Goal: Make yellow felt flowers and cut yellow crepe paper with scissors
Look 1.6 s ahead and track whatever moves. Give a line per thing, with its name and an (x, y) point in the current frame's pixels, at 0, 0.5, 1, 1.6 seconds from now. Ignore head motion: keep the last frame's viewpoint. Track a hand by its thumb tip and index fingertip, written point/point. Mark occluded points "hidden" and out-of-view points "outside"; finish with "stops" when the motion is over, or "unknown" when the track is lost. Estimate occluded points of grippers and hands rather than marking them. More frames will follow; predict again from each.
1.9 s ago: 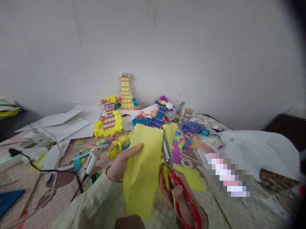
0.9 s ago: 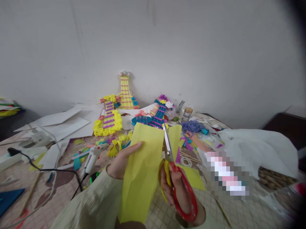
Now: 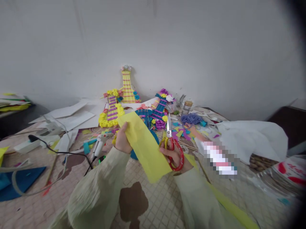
short yellow crepe paper piece: (144, 146) (139, 155) (139, 157) (145, 157)
left hand: (128, 122)/(137, 118) (144, 157)/(143, 149) (136, 159)/(131, 153) (152, 159)/(147, 151)

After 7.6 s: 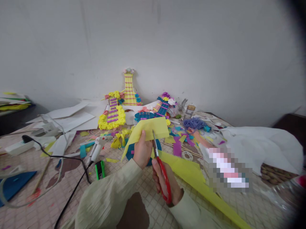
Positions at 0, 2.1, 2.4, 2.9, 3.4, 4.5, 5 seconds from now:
red-handled scissors: hidden hidden (160, 160) (162, 160) (162, 158) (164, 156) (165, 156)
short yellow crepe paper piece: (146, 130) (149, 133) (149, 132) (151, 134) (151, 134) (153, 135) (154, 134)
left hand: (144, 130)/(145, 124) (148, 133)/(149, 127) (148, 133)/(149, 126) (150, 134)/(151, 127) (150, 134)/(151, 127) (153, 136)/(156, 130) (152, 138)/(162, 133)

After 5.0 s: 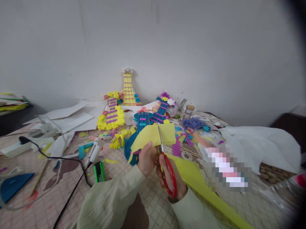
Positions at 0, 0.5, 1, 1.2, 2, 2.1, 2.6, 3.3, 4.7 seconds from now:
red-handled scissors: (164, 156) (163, 158) (165, 156) (165, 156) (166, 154) (166, 154) (165, 154) (165, 154) (182, 147)
short yellow crepe paper piece: (153, 135) (152, 134) (154, 136) (154, 137) (154, 137) (154, 137) (153, 137) (152, 137) (159, 145)
left hand: (151, 139)/(161, 133) (148, 134)/(155, 130) (152, 138)/(162, 136) (153, 138)/(165, 137) (154, 139)/(165, 135) (154, 139)/(163, 135) (152, 139)/(159, 135) (152, 139)/(157, 134) (159, 142)/(167, 141)
right hand: (160, 154)/(159, 167) (159, 155)/(158, 168) (161, 154)/(160, 167) (161, 154)/(160, 168) (162, 154)/(160, 167) (162, 154)/(160, 167) (161, 154)/(160, 167) (162, 153)/(161, 167) (168, 148)/(172, 149)

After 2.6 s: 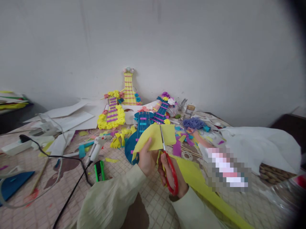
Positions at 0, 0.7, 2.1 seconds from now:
red-handled scissors: (165, 154) (165, 153) (183, 147)
short yellow crepe paper piece: (154, 136) (153, 137) (159, 145)
left hand: (153, 138)/(160, 135) (153, 138)/(158, 133) (160, 141)/(168, 140)
right hand: (162, 154)/(160, 166) (163, 153)/(161, 166) (168, 148)/(173, 149)

